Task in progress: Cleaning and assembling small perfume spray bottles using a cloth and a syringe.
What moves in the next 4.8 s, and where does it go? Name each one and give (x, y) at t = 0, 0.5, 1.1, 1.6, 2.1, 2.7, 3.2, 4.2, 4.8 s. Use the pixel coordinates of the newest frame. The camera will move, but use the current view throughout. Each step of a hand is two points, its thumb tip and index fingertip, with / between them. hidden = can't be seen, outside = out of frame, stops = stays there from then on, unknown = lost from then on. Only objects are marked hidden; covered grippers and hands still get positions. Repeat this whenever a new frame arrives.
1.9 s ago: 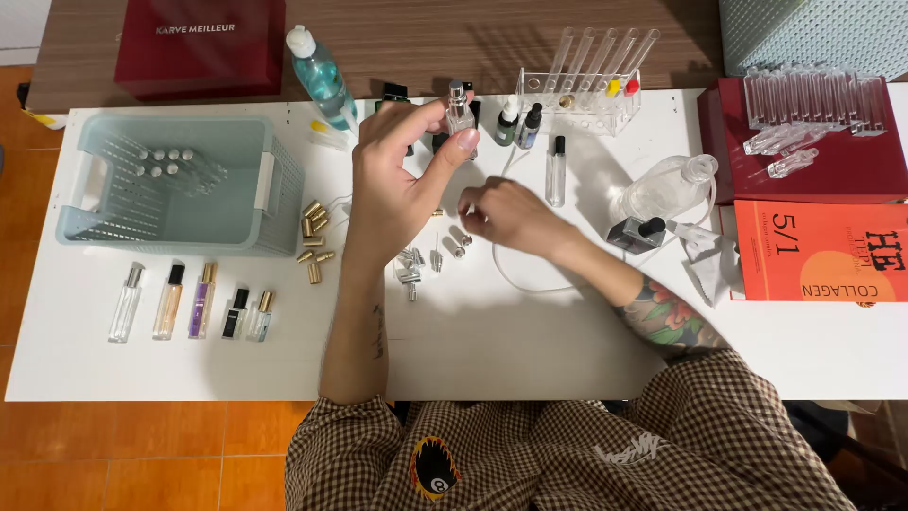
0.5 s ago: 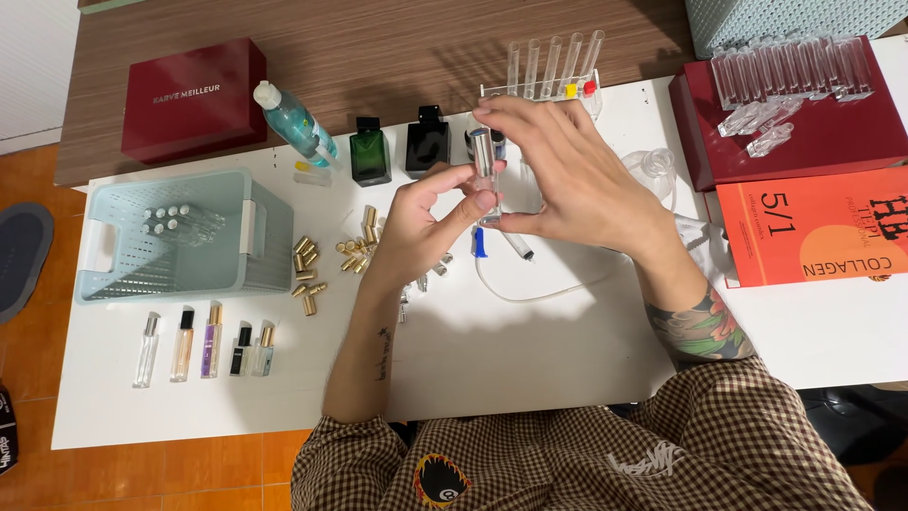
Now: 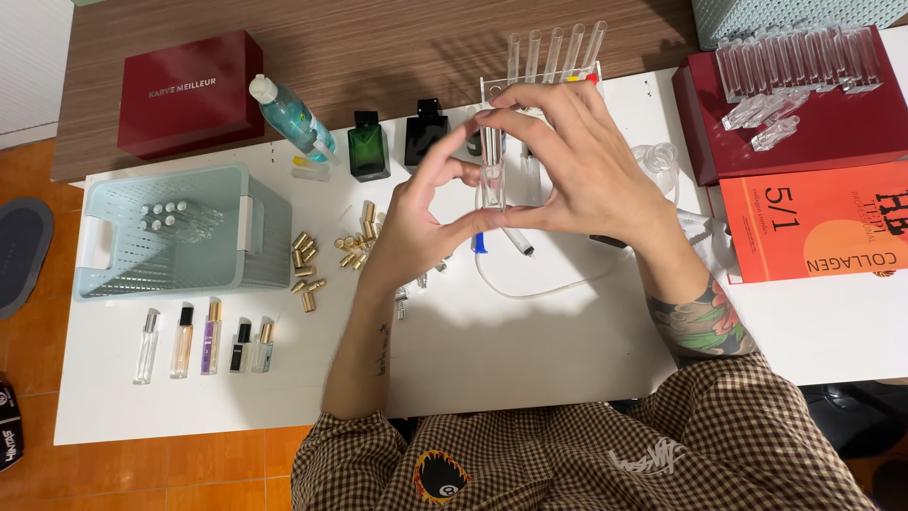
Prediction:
small clear glass spray bottle: (492, 185) (495, 185) (502, 146) (513, 145) (500, 163) (481, 182) (477, 182) hidden hidden
silver bottle cap: (491, 143) (492, 146) (486, 106) (498, 102) (487, 119) (468, 147) (482, 147) (474, 150) hidden
light grey cleaning cloth: (697, 230) (697, 230) (697, 230) (757, 199) (609, 208) (493, 170) (483, 184) (482, 183) (495, 187)
left hand: (504, 223)/(471, 125) (516, 231)/(475, 111) (519, 188)/(476, 96) (527, 190)/(487, 97) (524, 196)/(473, 102) (505, 209)/(462, 124) (513, 208)/(484, 130) (507, 212)/(466, 135) (513, 230)/(499, 157)
right hand: (494, 222)/(488, 121) (501, 220)/(496, 129) (800, 181)/(804, 165) (770, 234)/(777, 227) (662, 202)/(652, 199) (528, 159)/(516, 143) (499, 192)/(494, 194) (495, 192)/(487, 186) (503, 188)/(492, 172)

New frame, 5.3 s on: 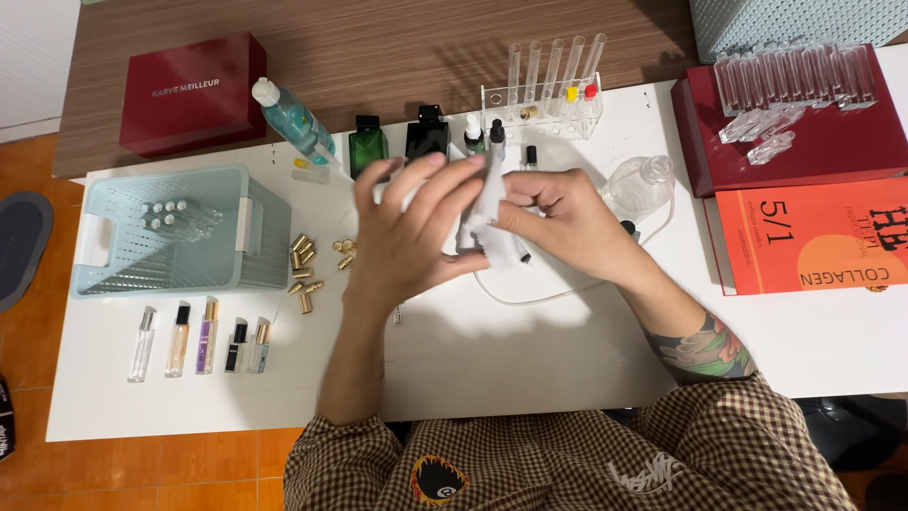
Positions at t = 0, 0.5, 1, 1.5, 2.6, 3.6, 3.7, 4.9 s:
left hand: (493, 255)/(475, 182) (482, 245)/(459, 176) (471, 238)/(449, 163) (482, 241)/(457, 167) (489, 236)/(458, 172) (483, 249)/(450, 178) (484, 248)/(455, 178) (493, 246)/(470, 175)
right hand: (490, 219)/(476, 201) (482, 236)/(474, 222) (482, 234)/(480, 228) (487, 234)/(478, 221) (480, 229)/(467, 210) (477, 239)/(463, 216) (478, 235)/(464, 214) (485, 212)/(473, 191)

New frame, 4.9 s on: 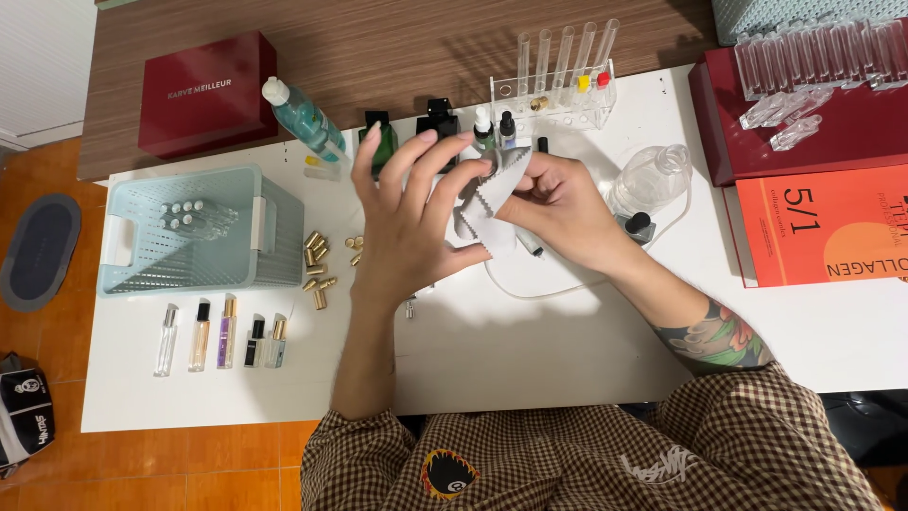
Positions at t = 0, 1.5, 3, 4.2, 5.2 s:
silver bottle cap: (482, 177) (462, 172) (473, 171) hidden (477, 185)
light grey cleaning cloth: (488, 202) (483, 219) (485, 212) (493, 208) (488, 224)
left hand: (500, 240)/(475, 168) (484, 229)/(456, 158) (495, 221)/(464, 161) (487, 235)/(477, 161) (495, 242)/(471, 167)
right hand: (491, 206)/(479, 184) (487, 225)/(471, 212) (492, 212)/(479, 204) (497, 201)/(489, 196) (495, 223)/(483, 216)

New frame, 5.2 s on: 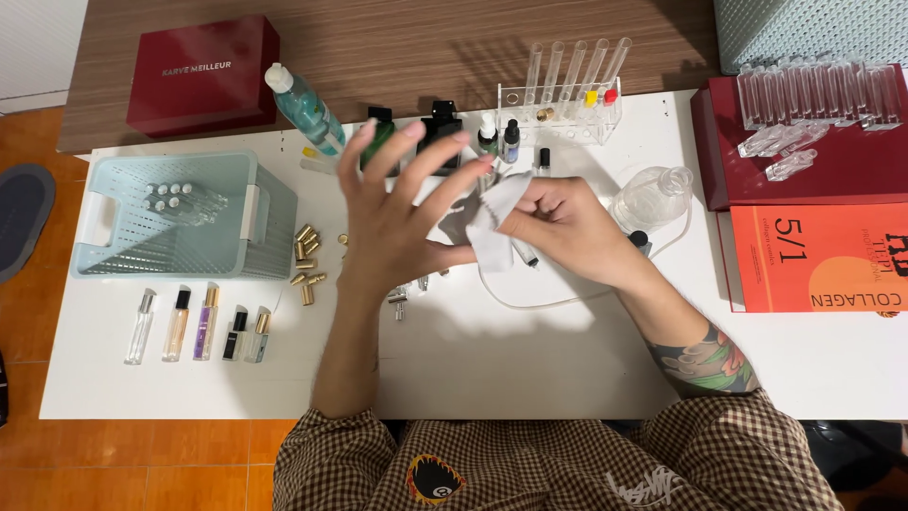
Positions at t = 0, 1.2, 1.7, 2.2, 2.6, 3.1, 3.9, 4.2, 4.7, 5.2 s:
left hand: (500, 240)/(483, 162) (511, 246)/(495, 172) (506, 233)/(496, 169) (505, 247)/(494, 173) (507, 235)/(486, 168) (493, 223)/(472, 156) (486, 220)/(467, 159) (513, 238)/(491, 173) (486, 225)/(473, 164) (497, 224)/(471, 161)

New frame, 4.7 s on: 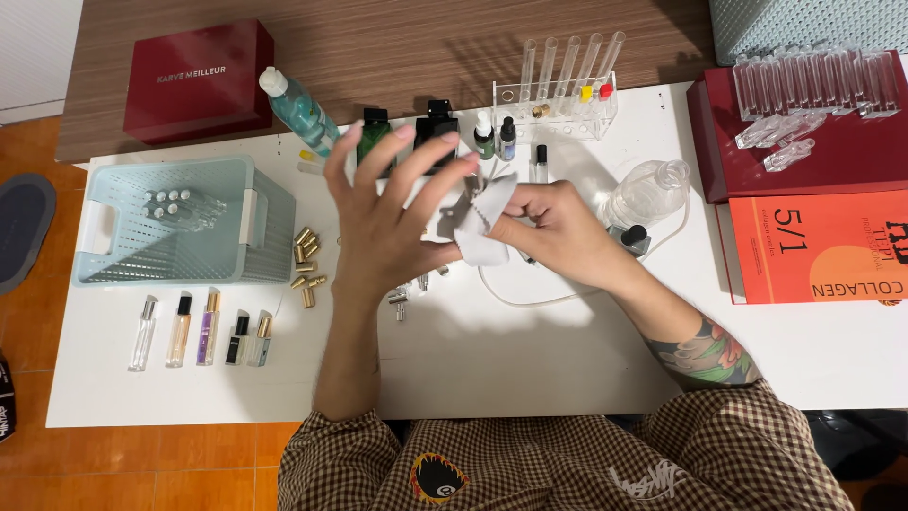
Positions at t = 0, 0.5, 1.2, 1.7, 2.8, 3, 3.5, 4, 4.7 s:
silver bottle cap: (474, 182) (466, 180) (472, 186) (462, 177) (471, 176) (473, 176) (487, 184) (499, 194) (473, 184)
light grey cleaning cloth: (484, 221) (485, 226) (485, 225) (484, 223) (498, 218) (493, 217) (505, 217) (501, 226) (494, 222)
left hand: (481, 224)/(466, 163) (492, 222)/(464, 159) (488, 230)/(465, 163) (495, 225)/(453, 156) (503, 234)/(489, 169) (492, 222)/(470, 154) (516, 240)/(488, 165) (509, 244)/(496, 177) (485, 251)/(473, 171)
right hand: (487, 228)/(475, 215) (494, 225)/(482, 219) (495, 237)/(483, 221) (491, 234)/(477, 220) (502, 215)/(489, 206) (505, 214)/(492, 212) (513, 213)/(496, 208) (509, 224)/(495, 209) (501, 223)/(491, 208)

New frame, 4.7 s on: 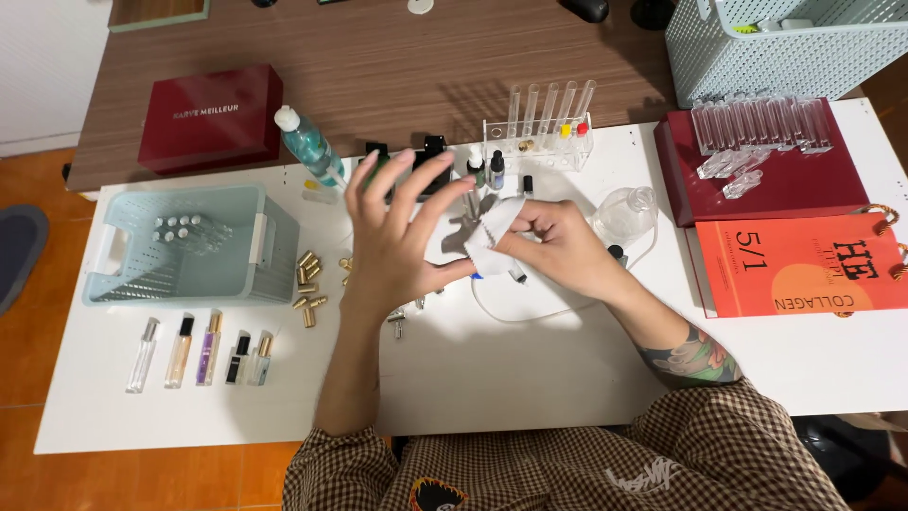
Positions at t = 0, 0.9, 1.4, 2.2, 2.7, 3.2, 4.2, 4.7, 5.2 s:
silver bottle cap: (471, 203) (478, 214) (473, 206) (471, 211) (460, 198) (463, 201) (473, 208) (481, 213) (487, 216)
left hand: (483, 265)/(471, 189) (502, 279)/(472, 194) (501, 261)/(470, 188) (505, 261)/(462, 188) (491, 242)/(461, 174) (474, 236)/(463, 181) (487, 253)/(472, 189) (497, 264)/(481, 195) (506, 264)/(484, 195)

